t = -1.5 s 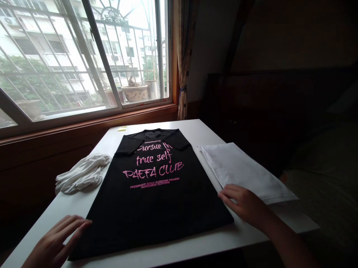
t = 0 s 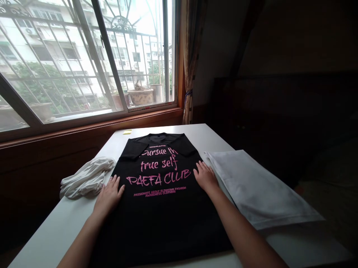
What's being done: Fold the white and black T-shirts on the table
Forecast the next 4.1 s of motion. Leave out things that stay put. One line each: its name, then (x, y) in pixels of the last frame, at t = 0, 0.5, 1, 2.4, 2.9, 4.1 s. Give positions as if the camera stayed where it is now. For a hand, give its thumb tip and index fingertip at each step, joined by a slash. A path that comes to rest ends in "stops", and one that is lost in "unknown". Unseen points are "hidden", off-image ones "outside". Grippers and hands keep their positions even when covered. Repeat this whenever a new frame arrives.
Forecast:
left hand: (123, 186)/(119, 177) (155, 167)/(153, 159) (140, 163)/(135, 160) (121, 191)/(119, 181) (114, 212)/(113, 197) (115, 235)/(114, 213)
right hand: (195, 170)/(196, 163) (161, 163)/(164, 156) (177, 159)/(181, 154) (196, 170)/(196, 164) (205, 188)/(203, 176) (205, 204)/(199, 195)

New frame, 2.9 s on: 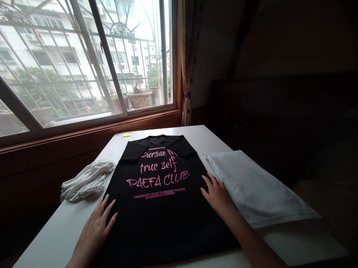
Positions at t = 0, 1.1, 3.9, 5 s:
black T-shirt with pink lettering: (158, 185) (158, 185) (163, 192) (168, 189)
left hand: (115, 214)/(114, 200) (116, 237)/(114, 215) (160, 245)/(160, 222) (135, 168)/(142, 163)
right hand: (204, 188)/(203, 177) (204, 205)/(198, 195) (190, 224)/(179, 207) (206, 254)/(196, 251)

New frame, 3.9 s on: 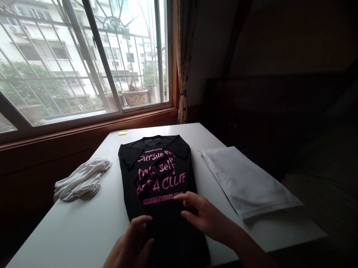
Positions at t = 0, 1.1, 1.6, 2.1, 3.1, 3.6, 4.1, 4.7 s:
black T-shirt with pink lettering: (159, 188) (165, 185) (184, 183) (190, 187) (177, 199) (178, 198) (175, 187) (171, 185)
left hand: (157, 236)/(156, 215) (131, 166)/(139, 160) unknown
right hand: (185, 216)/(175, 200) (200, 242)/(191, 240) (245, 185)/(248, 188) (259, 147)/(254, 147) (242, 172)/(241, 170) (240, 176)/(240, 176) (230, 156)/(230, 157) (218, 148)/(215, 147)

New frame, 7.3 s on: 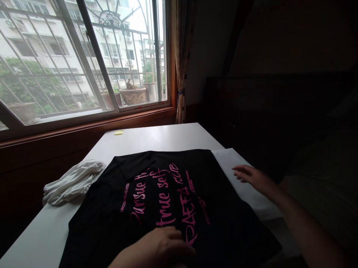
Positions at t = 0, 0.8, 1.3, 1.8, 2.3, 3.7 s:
left hand: outside/(197, 257) (113, 195)/(113, 185) (113, 181)/(114, 179) (119, 158)/(115, 155) (113, 153)/(112, 153) (151, 162)/(148, 156)
right hand: (236, 172)/(233, 169) (211, 146)/(211, 144) (210, 151)/(209, 148) (210, 149)/(209, 146) (206, 146)/(205, 141) (181, 153)/(184, 149)

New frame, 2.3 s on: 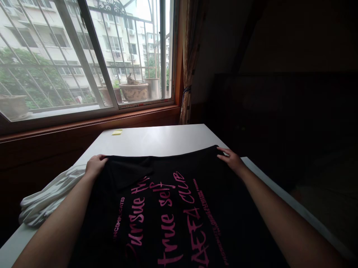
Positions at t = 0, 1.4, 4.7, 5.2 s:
left hand: (108, 158)/(107, 159) (152, 171)/(149, 162) unknown
right hand: (218, 155)/(216, 148) (187, 161)/(190, 156) unknown

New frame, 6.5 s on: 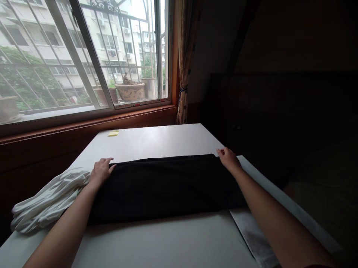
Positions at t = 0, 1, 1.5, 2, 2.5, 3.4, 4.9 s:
black T-shirt with pink lettering: (167, 187) (165, 187) (162, 225) (164, 237) (166, 235) (164, 238) (164, 232)
left hand: (115, 164)/(113, 160) (71, 216)/(64, 212) unknown
right hand: (218, 150)/(219, 153) (242, 190)/(243, 182) (272, 220)/(266, 203) (257, 209)/(248, 198) (226, 185)/(224, 179) (222, 172)/(222, 171) (221, 173)/(217, 168)

